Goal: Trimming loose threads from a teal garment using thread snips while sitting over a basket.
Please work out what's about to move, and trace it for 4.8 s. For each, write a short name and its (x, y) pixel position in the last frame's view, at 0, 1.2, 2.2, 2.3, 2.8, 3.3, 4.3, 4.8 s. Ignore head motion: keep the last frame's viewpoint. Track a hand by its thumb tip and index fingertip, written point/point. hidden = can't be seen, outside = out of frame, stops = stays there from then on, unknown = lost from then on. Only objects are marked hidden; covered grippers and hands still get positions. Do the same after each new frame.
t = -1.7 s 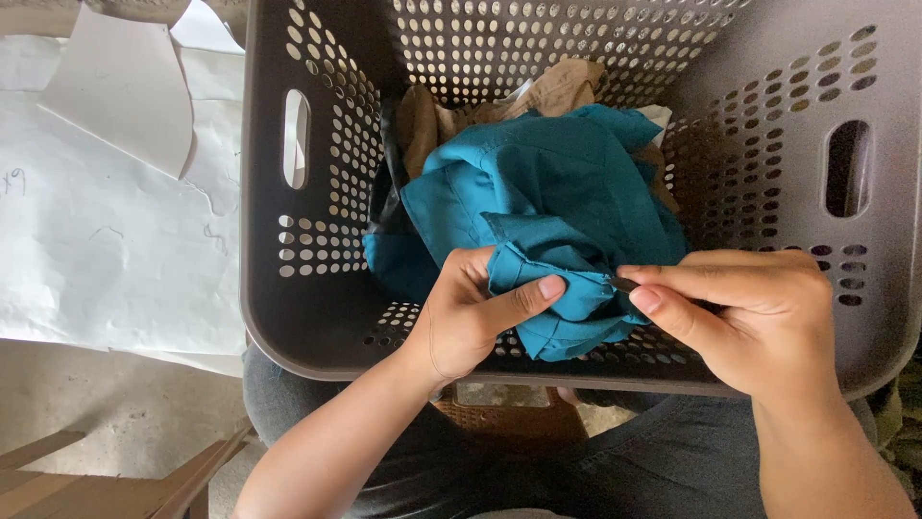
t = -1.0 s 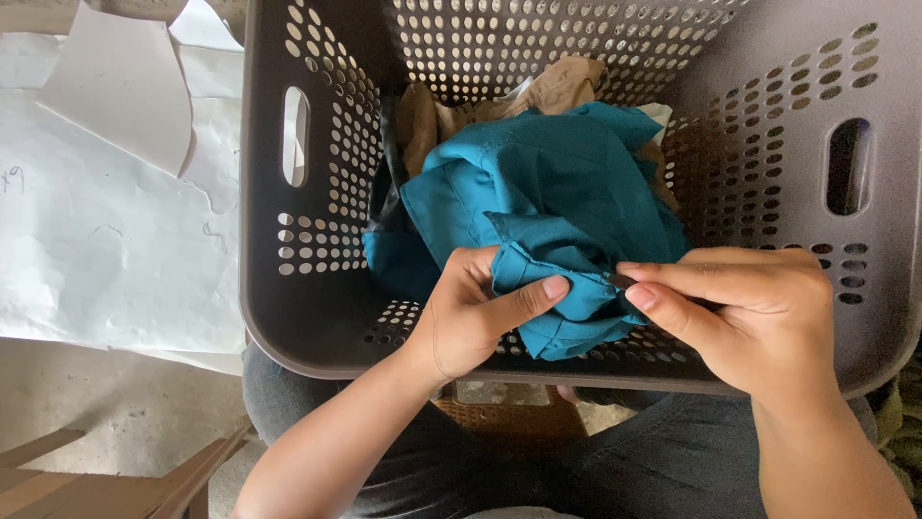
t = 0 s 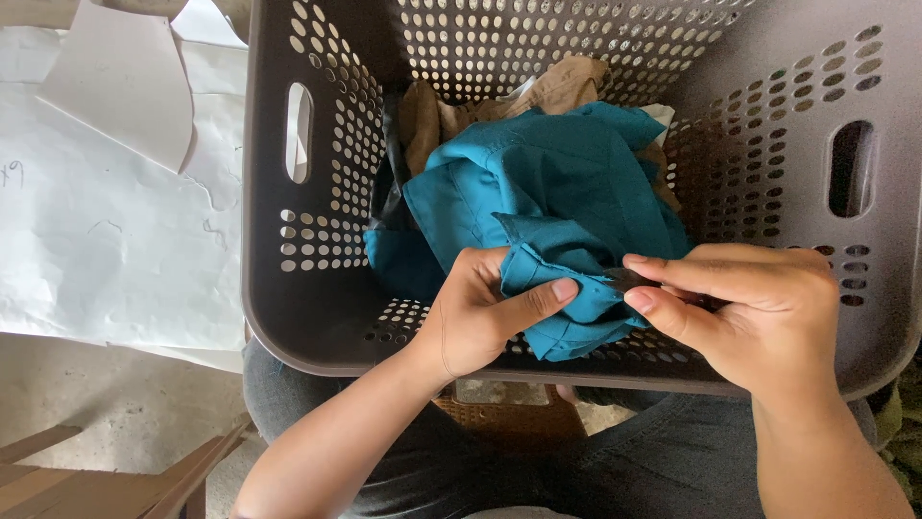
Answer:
left hand: (575, 287)/(508, 317) (579, 296)/(519, 321) stops

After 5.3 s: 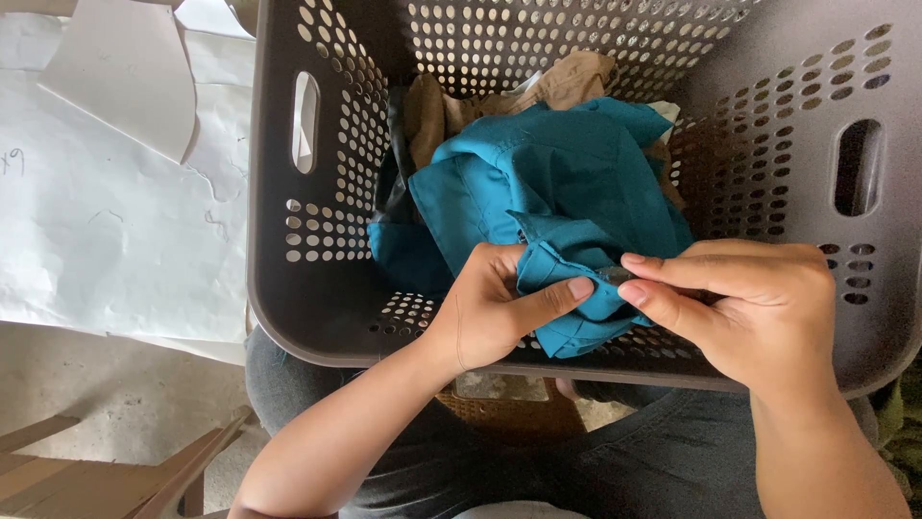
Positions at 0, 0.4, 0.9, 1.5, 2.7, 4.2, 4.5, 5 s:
black thread snips: (643, 280) (645, 280) (640, 281) (639, 280) (632, 280) (627, 279) (620, 279) (613, 278)
left hand: (590, 286)/(535, 312) (588, 288)/(568, 316) (590, 288)/(549, 318) (592, 288)/(530, 318) stops
right hand: (623, 283)/(636, 265) (623, 289)/(633, 260) (624, 286)/(634, 266) (622, 281)/(633, 263) (614, 282)/(624, 267) (610, 283)/(621, 265) (601, 284)/(612, 266) (601, 284)/(609, 276)

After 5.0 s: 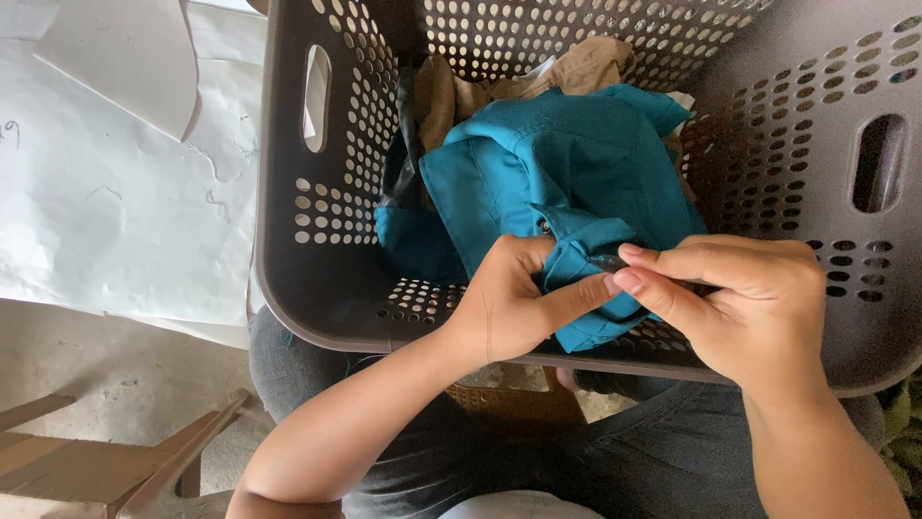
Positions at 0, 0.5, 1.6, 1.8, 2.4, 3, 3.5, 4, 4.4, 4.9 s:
left hand: (621, 281)/(555, 305) (620, 280)/(555, 305) (612, 277)/(561, 303) (602, 277)/(554, 302) (604, 278)/(534, 298) (599, 279)/(555, 299) (599, 280)/(555, 300) (599, 280)/(549, 302) stops

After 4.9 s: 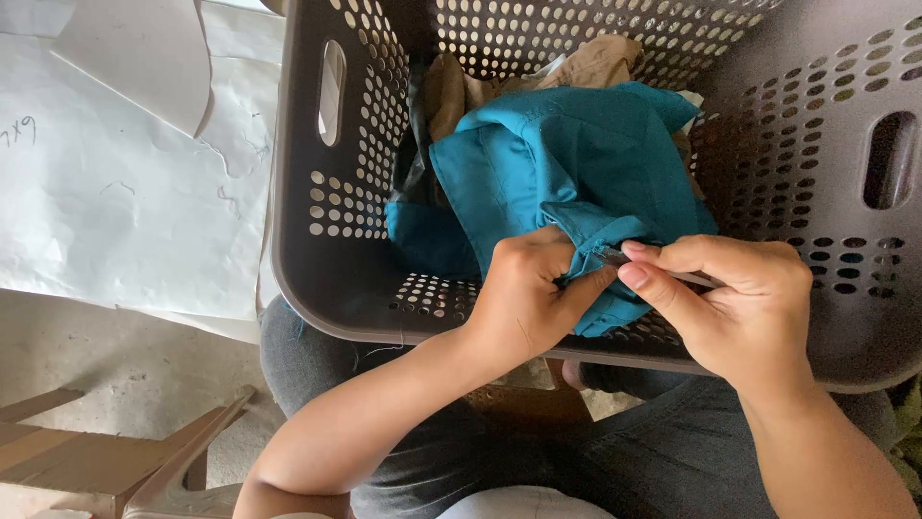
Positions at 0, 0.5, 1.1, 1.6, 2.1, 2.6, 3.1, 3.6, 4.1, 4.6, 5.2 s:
teal garment: (573, 192) (573, 193) (573, 193) (573, 194) (572, 193) (568, 196) (587, 198) (634, 210) (643, 208) (621, 205) (613, 202)
black thread snips: (648, 267) (648, 267) (650, 267) (652, 260) (649, 265) (667, 258) (675, 300) (770, 234) (869, 166) (869, 271) (901, 280)
left hand: (610, 270)/(556, 292) (606, 269)/(557, 290) (609, 267)/(570, 290) (608, 266)/(575, 285) (605, 267)/(562, 287) (621, 271)/(566, 290) (631, 314)/(549, 304) (656, 325)/(586, 320) (633, 307)/(605, 323) (597, 227)/(582, 268) (585, 234)/(551, 298)
right hand: (629, 268)/(641, 269) (626, 269)/(643, 269) (624, 268)/(643, 271) (635, 264)/(647, 252) (629, 267)/(637, 264) (672, 259)/(667, 239) (636, 278)/(621, 279) outside (761, 156)/(830, 193) (737, 277)/(808, 263) (729, 219)/(824, 282)

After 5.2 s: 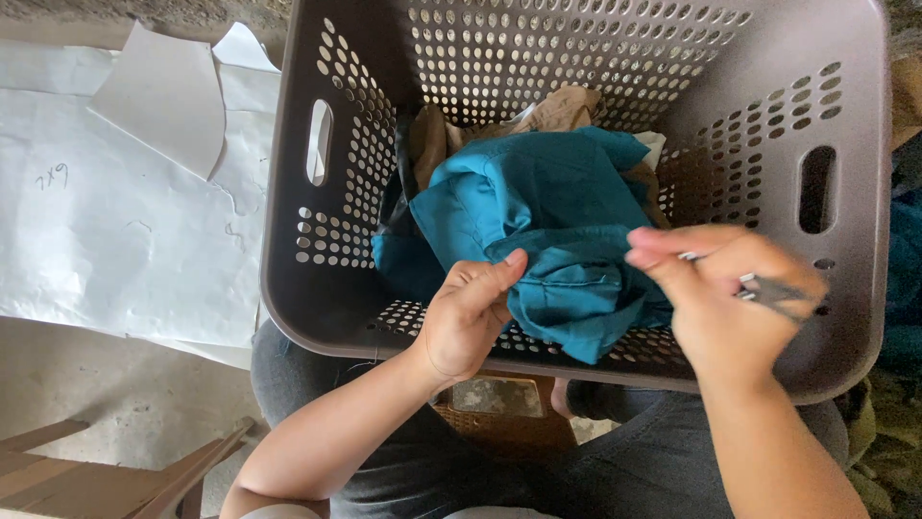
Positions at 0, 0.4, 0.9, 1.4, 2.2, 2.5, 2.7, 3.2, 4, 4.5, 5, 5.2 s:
teal garment: (542, 231) (538, 236) (545, 232) (545, 230) (537, 221) (536, 222) (538, 220) (540, 221) (540, 225) (552, 238) (541, 246) (536, 253)
black thread snips: (761, 291) (759, 329) (781, 298) (765, 295) (597, 280) (599, 282) (600, 281) (596, 277) (644, 273) (790, 273) (637, 308) (738, 264)
left hand: (520, 258)/(493, 312) (522, 308)/(473, 306) (522, 301)/(531, 301) (557, 301)/(546, 275) (547, 287)/(543, 250) (549, 286)/(542, 258) (548, 285)/(543, 258) (548, 286)/(543, 262) (545, 285)/(538, 257) (539, 309)/(550, 251) (568, 351)/(581, 314) (562, 339)/(559, 331)
right hand: (633, 244)/(705, 295) (658, 291)/(726, 333) (691, 257)/(737, 306) (659, 262)/(711, 306) (601, 295)/(601, 267) (605, 298)/(602, 273) (605, 300)/(603, 279) (605, 295)/(601, 283) (648, 278)/(644, 272) (788, 253)/(700, 293) (545, 301)/(623, 338) (661, 296)/(682, 255)

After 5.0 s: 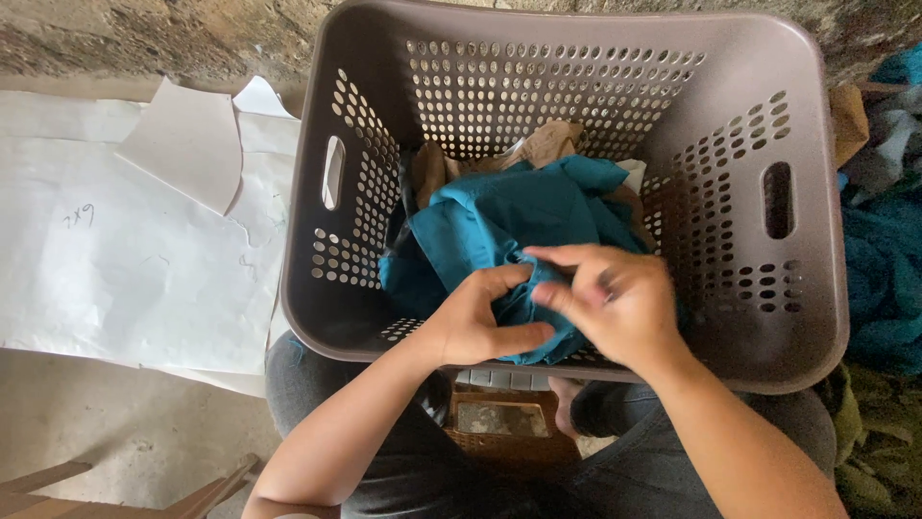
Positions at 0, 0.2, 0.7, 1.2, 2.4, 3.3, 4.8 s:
teal garment: (521, 239) (518, 248) (533, 263) (514, 250) (518, 237) (518, 224) (536, 222)
black thread snips: (606, 285) (679, 234) (717, 192) (604, 280) (616, 253) (685, 272) (667, 280)
left hand: (552, 332)/(561, 299) (546, 322)/(544, 316) (470, 255)/(582, 315) (451, 230)/(366, 110) (527, 273)/(551, 288) (536, 282)/(498, 313) (518, 257)/(527, 250)
right hand: (528, 285)/(597, 313) (619, 264)/(637, 234) (674, 160)/(658, 195) (532, 274)/(585, 305) (529, 287)/(613, 289) (602, 300)/(656, 282) (628, 236)/(656, 282)

